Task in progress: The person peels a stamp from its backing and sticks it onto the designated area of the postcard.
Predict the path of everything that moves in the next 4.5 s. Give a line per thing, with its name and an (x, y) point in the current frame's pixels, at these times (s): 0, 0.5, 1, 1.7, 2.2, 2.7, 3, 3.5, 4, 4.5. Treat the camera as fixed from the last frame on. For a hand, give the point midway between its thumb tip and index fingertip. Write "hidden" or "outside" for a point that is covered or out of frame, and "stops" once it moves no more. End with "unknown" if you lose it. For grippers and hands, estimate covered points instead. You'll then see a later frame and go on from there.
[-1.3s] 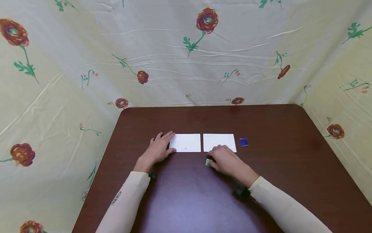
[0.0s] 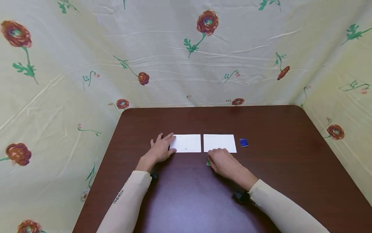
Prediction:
green stamp: (209, 163) (208, 158) (201, 153) (195, 150) (193, 148) (192, 147) (192, 147) (191, 148) stops
right hand: (205, 160) (204, 156) (197, 150) (191, 148) (189, 146) (188, 145) (188, 146) (187, 146) stops

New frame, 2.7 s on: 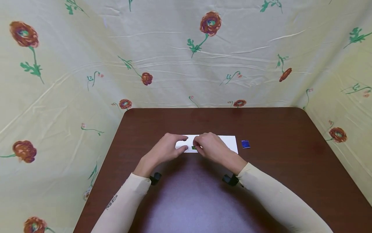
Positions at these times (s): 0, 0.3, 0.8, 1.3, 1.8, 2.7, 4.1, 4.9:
left hand: (182, 143) (185, 146) (186, 149) (184, 149) (184, 148) (185, 150) stops

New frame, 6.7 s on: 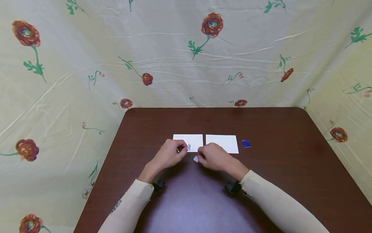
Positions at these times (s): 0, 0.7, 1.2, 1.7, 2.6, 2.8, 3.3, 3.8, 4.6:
white stamp backing paper: (196, 159) (195, 167) stops
right hand: (195, 157) (195, 164) (195, 164) (194, 156) (189, 151) (189, 151) (187, 151) (189, 151) (189, 148)

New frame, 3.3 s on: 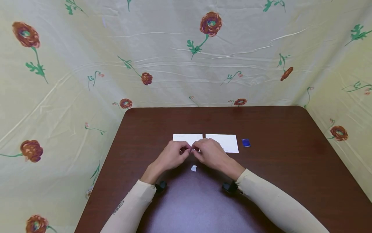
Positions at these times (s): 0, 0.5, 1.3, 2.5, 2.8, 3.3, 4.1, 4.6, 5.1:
green stamp: (191, 150) (191, 151) (191, 149) (197, 137) (197, 136) (198, 135) (200, 137) stops
left hand: (185, 151) (183, 149) (182, 147) (187, 135) (188, 134) (190, 133) (192, 135) stops
right hand: (187, 150) (189, 150) (189, 147) (194, 136) (194, 135) (194, 134) (197, 135) stops

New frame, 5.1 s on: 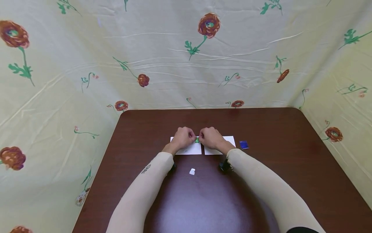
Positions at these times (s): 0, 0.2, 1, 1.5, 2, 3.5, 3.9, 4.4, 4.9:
left hand: (189, 138) (189, 138) (189, 138) (189, 140) (189, 139) (189, 138) (189, 132) (193, 131) (200, 137)
right hand: (195, 138) (195, 139) (194, 138) (194, 140) (193, 140) (194, 138) (201, 135) (209, 131) (217, 129)

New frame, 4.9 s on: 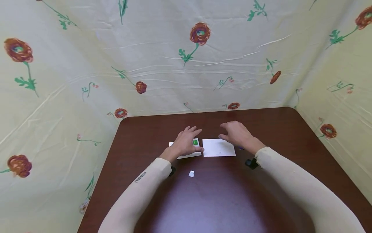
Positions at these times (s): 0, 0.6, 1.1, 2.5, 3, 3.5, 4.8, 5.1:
blue stamp: (241, 147) (241, 147) (241, 147) (241, 145) (240, 145) (241, 145) (224, 151) (221, 152)
right hand: (214, 131) (225, 132) (232, 136) (235, 144) (236, 143) (236, 143) (220, 151) (217, 151)

